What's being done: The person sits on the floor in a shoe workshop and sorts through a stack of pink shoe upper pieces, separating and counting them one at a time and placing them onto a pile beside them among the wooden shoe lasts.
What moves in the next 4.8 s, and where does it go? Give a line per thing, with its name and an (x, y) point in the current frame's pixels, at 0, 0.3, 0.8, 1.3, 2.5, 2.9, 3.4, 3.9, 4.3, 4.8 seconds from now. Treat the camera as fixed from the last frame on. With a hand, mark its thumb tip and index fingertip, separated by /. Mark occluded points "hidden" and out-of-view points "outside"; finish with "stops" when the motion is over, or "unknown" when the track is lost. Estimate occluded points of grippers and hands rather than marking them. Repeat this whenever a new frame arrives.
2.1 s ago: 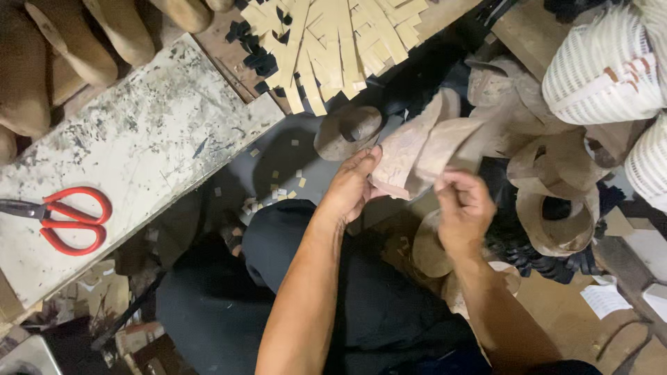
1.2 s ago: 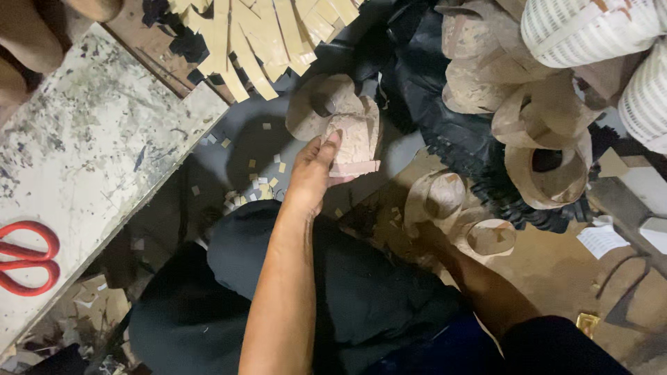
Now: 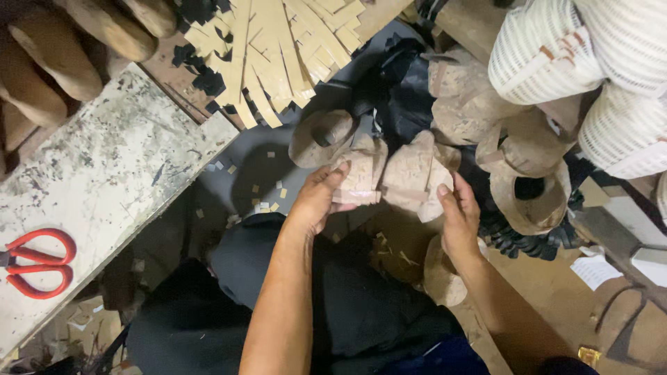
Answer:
stack of pink shoe uppers: (360, 172) (353, 159) (357, 168) (340, 163) (365, 168) (354, 171) (353, 175) (353, 189) (356, 177) (341, 179)
pink shoe upper: (419, 177) (416, 166) (402, 157) hidden hidden hidden hidden hidden hidden hidden
left hand: (345, 165)/(353, 169) (344, 169)/(352, 163) (343, 171)/(354, 166) (338, 167)/(346, 160) (325, 164)/(339, 147) (333, 172)/(344, 150) (330, 163)/(347, 166) (326, 156)/(347, 160) (340, 169)/(349, 170) (335, 173)/(340, 166)
right hand: (442, 188)/(447, 169) (406, 189)/(415, 163) (366, 213)/(396, 156) (412, 161)/(407, 149) (461, 152)/(455, 146) (426, 166)/(445, 142) (390, 177)/(377, 170) (359, 204)/(357, 174) (362, 198)/(364, 173) (418, 246)/(426, 230)

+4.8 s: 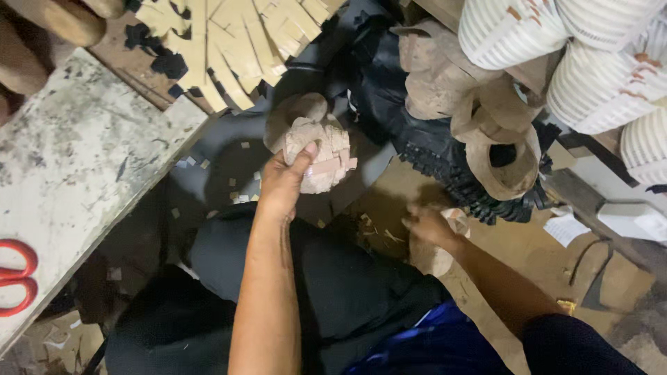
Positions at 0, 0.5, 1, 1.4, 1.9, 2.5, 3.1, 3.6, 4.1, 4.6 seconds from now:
stack of pink shoe uppers: (318, 154) (330, 158) (333, 163) (332, 160) (341, 163) (331, 152) (289, 146) (326, 149) (303, 148) (330, 166)
pink shoe upper: (438, 242) (443, 232) (423, 233) (405, 171) (404, 152) (357, 151) (472, 111) (456, 130) (526, 162) (413, 154)
left hand: (311, 148)/(315, 141) (323, 153)/(324, 147) (326, 154)/(326, 151) (325, 152)/(327, 147) (315, 155)/(329, 154) (316, 149)/(326, 136) (260, 130)/(276, 118) (284, 145)/(305, 130) (276, 133)/(295, 122) (270, 158)/(308, 142)
right hand: (398, 218)/(405, 202) (420, 255)/(423, 223) (406, 238)/(406, 224) (419, 183)/(417, 170) (421, 152)/(416, 141) (375, 171)/(400, 128) (502, 134)/(516, 100) (520, 112)/(500, 95) (607, 127)/(588, 138) (425, 98)/(411, 104)

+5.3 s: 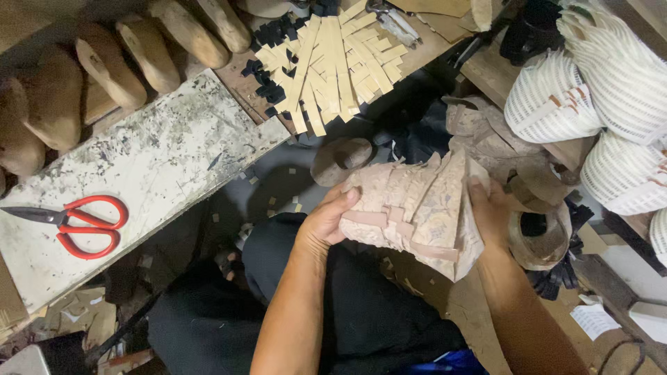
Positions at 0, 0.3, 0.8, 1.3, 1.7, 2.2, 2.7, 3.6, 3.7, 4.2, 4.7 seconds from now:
stack of pink shoe uppers: (396, 206) (401, 209) (389, 200) (393, 198) (384, 187) (417, 187) (415, 196) (401, 176) (411, 170) (400, 192) (406, 183)
pink shoe upper: (450, 214) (453, 216) (441, 218) (464, 207) (480, 167) hidden hidden hidden hidden hidden hidden
left hand: (354, 193)/(376, 180) (355, 196)/(376, 181) (348, 187)/(369, 173) (368, 195)/(381, 179) (362, 184)/(374, 170) (388, 202)/(386, 186) (392, 218)/(401, 210) (383, 195)/(384, 186) (378, 186)/(373, 169) (367, 176)/(372, 175) (378, 188)/(385, 187)
right hand: (473, 181)/(468, 179) (473, 182)/(466, 178) (468, 204)/(459, 194) (436, 205)/(427, 198) (478, 188)/(472, 198) (436, 206)/(431, 202) (407, 226)/(398, 220) (436, 188)/(427, 193) (422, 191)/(410, 190) (413, 214)/(390, 203) (433, 193)/(414, 180)

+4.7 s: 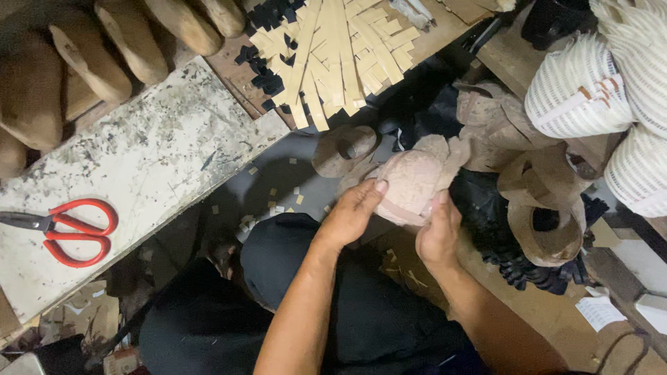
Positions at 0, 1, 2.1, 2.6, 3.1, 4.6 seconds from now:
stack of pink shoe uppers: (415, 182) (341, 148) (353, 144) (359, 140) (362, 155) (384, 154)
pink shoe upper: (360, 179) (360, 179) hidden (410, 245) (500, 167) (605, 133)
left hand: (385, 188)/(392, 185) (342, 151)/(344, 152) (351, 143)/(347, 144) (363, 140)/(360, 143) (344, 152)/(356, 148) (345, 164)/(369, 153)
right hand: (445, 194)/(424, 178) (357, 203)/(360, 184) (358, 201)/(362, 192) (403, 255)/(404, 256) (518, 160)/(501, 156) outside/(665, 144)

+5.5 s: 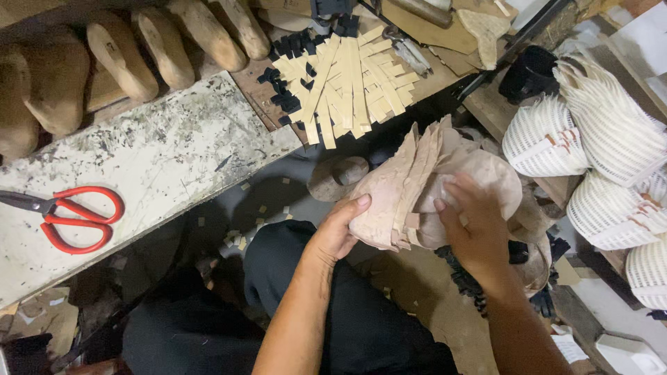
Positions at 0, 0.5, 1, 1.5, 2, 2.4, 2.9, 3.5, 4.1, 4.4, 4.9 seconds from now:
stack of pink shoe uppers: (401, 190) (408, 201) (413, 202) (402, 192) (395, 187) (396, 205) (340, 182) (307, 176) (318, 171) (327, 171) (348, 175)
pink shoe upper: (477, 182) (460, 196) (459, 193) (535, 165) hidden hidden hidden hidden hidden hidden hidden
pink shoe upper: (338, 177) (338, 177) (338, 177) (338, 177) (338, 177) (338, 177) (338, 177) (356, 190) (369, 200) (385, 243) (400, 231)
left hand: (362, 199)/(382, 194) (377, 209)/(394, 213) (381, 210)/(394, 214) (369, 197)/(386, 197) (366, 195)/(376, 182) (380, 208)/(389, 212) (352, 183)/(335, 183) (310, 172)/(304, 170) (321, 169)/(313, 165) (331, 169)/(327, 165) (339, 172)/(341, 172)
right hand: (441, 207)/(447, 184) (431, 230)/(417, 208) (424, 226)/(422, 230) (483, 204)/(484, 207) (415, 206)/(399, 203) (409, 216)/(398, 229) (390, 214)/(383, 219) (331, 193)/(334, 189) (347, 218)/(350, 215) (381, 274)/(384, 274) (404, 238)/(403, 232)

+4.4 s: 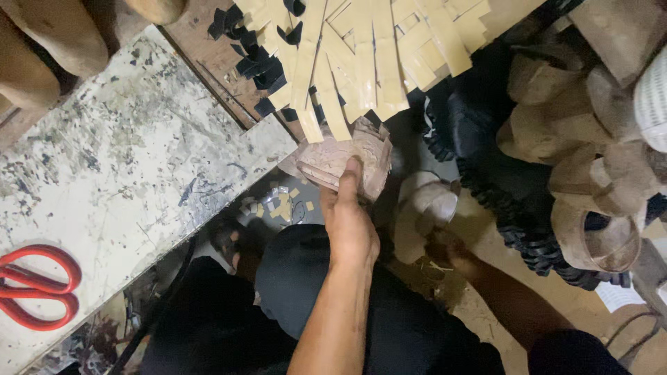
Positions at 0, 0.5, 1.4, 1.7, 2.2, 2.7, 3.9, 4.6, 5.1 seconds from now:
stack of pink shoe uppers: (344, 161) (376, 164) (440, 199) (434, 207) (444, 194) (444, 194) (471, 236) (475, 228) (464, 209)
pink shoe upper: (425, 214) (450, 223) outside hidden (658, 263) hidden outside (596, 281) outside
left hand: (350, 164)/(344, 147) (362, 168)/(365, 153) (375, 202)/(415, 189) (376, 200)/(417, 182) (370, 210)/(418, 183) (364, 213)/(406, 177) (393, 251)/(436, 216) (405, 243)/(433, 215) (406, 246)/(431, 207)
right hand: (419, 241)/(422, 238) (452, 215)/(450, 205) outside outside (562, 233)/(590, 194) outside (508, 270)/(516, 224) (495, 301)/(557, 230) (549, 259)/(532, 245)

